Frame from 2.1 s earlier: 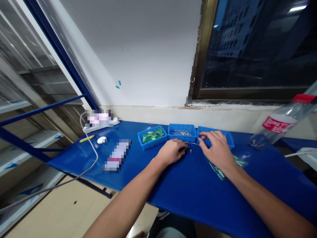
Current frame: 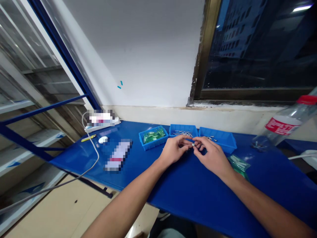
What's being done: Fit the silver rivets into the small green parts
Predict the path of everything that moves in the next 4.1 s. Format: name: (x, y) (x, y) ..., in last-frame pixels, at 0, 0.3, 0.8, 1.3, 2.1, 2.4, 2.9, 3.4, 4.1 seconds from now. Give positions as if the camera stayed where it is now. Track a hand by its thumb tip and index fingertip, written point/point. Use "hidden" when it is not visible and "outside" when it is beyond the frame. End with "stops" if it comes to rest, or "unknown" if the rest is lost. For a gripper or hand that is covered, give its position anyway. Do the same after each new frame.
small silver rivet: (193, 145) (193, 146) (191, 147) (191, 146) (204, 138) hidden hidden hidden hidden
left hand: (191, 147)/(193, 139) (194, 146)/(193, 148) (188, 149)/(193, 143) (193, 145)/(193, 146) (193, 154)/(195, 148) (187, 152)/(191, 150) (187, 153)/(190, 151) (190, 151)/(193, 152) (195, 144)/(195, 145)
right hand: (195, 146)/(192, 142) (195, 146)/(192, 146) (193, 148)/(192, 146) (194, 147)/(191, 145) (204, 138)/(201, 136) (207, 138)/(207, 134) (200, 142)/(199, 140) (198, 143)/(197, 141) (197, 146)/(192, 141)

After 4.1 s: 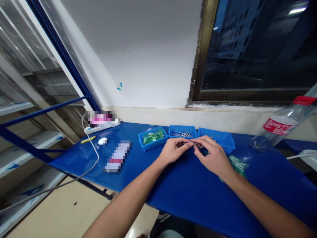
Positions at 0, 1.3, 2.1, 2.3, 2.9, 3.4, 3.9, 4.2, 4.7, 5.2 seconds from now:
small silver rivet: (193, 143) (190, 147) (194, 147) (192, 147) (190, 147) (192, 148) (190, 147) (199, 139) hidden hidden
left hand: (194, 145)/(194, 146) (189, 149)/(192, 148) (194, 147)/(194, 146) (192, 147)/(193, 147) (187, 149)/(190, 146) (192, 147)/(193, 149) (187, 148)/(191, 144) (190, 152)/(192, 148) (188, 153)/(192, 154) (192, 145)/(192, 144)
right hand: (196, 146)/(191, 142) (194, 147)/(191, 147) (195, 148)/(193, 146) (194, 148)/(191, 147) (192, 149)/(191, 145) (195, 148)/(192, 147) (193, 148)/(192, 148) (201, 141)/(198, 138) (204, 140)/(202, 138) (195, 147)/(191, 144)

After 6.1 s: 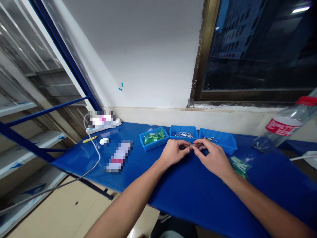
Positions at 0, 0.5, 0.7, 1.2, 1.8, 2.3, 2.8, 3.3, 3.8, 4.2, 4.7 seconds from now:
small silver rivet: (191, 147) (193, 147) (194, 147) (190, 147) (201, 140) hidden hidden hidden hidden hidden hidden
left hand: (190, 149)/(194, 147) (191, 149)/(194, 147) (193, 147)/(193, 150) (189, 150)/(193, 148) (192, 151)/(194, 146) (186, 152)/(192, 151) (189, 150)/(192, 142) (194, 149)/(193, 140) (193, 149)/(194, 146) (189, 151)/(194, 142) (194, 149)/(194, 148)
right hand: (195, 147)/(194, 146) (196, 148)/(193, 144) (196, 148)/(193, 146) (193, 148)/(193, 147) (204, 142)/(200, 139) (208, 139)/(205, 135) (196, 148)/(191, 146) (197, 148)/(192, 145) (196, 148)/(192, 146) (195, 149)/(192, 145) (196, 148)/(192, 148)

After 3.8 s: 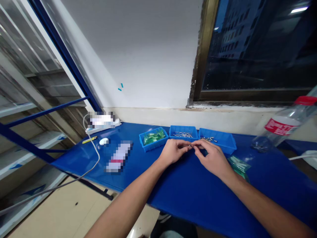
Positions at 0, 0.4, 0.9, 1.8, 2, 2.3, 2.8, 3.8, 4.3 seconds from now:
small silver rivet: (193, 146) (191, 147) (192, 148) (205, 139) hidden hidden hidden hidden hidden
left hand: (192, 149)/(194, 146) (188, 151)/(193, 142) (193, 149)/(194, 148) (192, 154)/(195, 146) (189, 154)/(193, 150) (185, 152)/(190, 151) (186, 152)/(190, 152) (188, 150)/(193, 143) (193, 146)/(192, 153)
right hand: (196, 148)/(192, 146) (195, 149)/(192, 146) (195, 148)/(191, 148) (206, 141)/(202, 138) (207, 139)/(205, 136) (200, 143)/(199, 141) (199, 143)/(198, 142) (193, 149)/(193, 145) (194, 148)/(192, 147)

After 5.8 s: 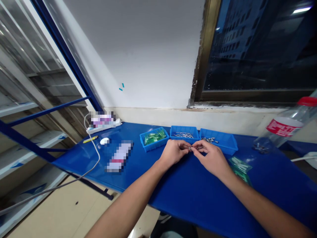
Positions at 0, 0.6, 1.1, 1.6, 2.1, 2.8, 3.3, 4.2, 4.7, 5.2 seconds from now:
small silver rivet: (190, 149) (204, 139) hidden hidden hidden hidden hidden hidden hidden hidden
small silver rivet: hidden hidden (187, 149) (188, 147) (195, 145) (191, 148) (193, 146) (193, 146) (190, 147) (200, 138)
left hand: (189, 152)/(192, 149) (189, 149)/(191, 146) (184, 152)/(187, 150) (187, 147)/(191, 145) (194, 148)/(198, 141) (190, 150)/(193, 148) (193, 146)/(193, 148) (192, 147)/(193, 148) (189, 150)/(191, 148) (188, 149)/(190, 145)
right hand: (194, 149)/(193, 148) (206, 141)/(202, 140) (203, 143)/(201, 141) (197, 146)/(194, 146) (197, 148)/(195, 143) (194, 148)/(194, 145) (195, 148)/(193, 148) (195, 148)/(192, 148) (193, 148)/(192, 148) (203, 139)/(200, 139)

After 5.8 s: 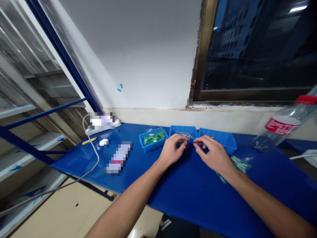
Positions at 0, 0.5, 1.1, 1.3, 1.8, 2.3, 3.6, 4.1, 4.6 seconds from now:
small silver rivet: (187, 141) (193, 143) (196, 149) (191, 146) stops
left hand: (187, 144)/(190, 141) (194, 146)/(193, 138) (197, 151)/(197, 146) (192, 148)/(191, 138) (189, 151)/(191, 136) (193, 146)/(189, 136) (190, 151)/(190, 142) (190, 150)/(191, 143) (191, 150)/(191, 139)

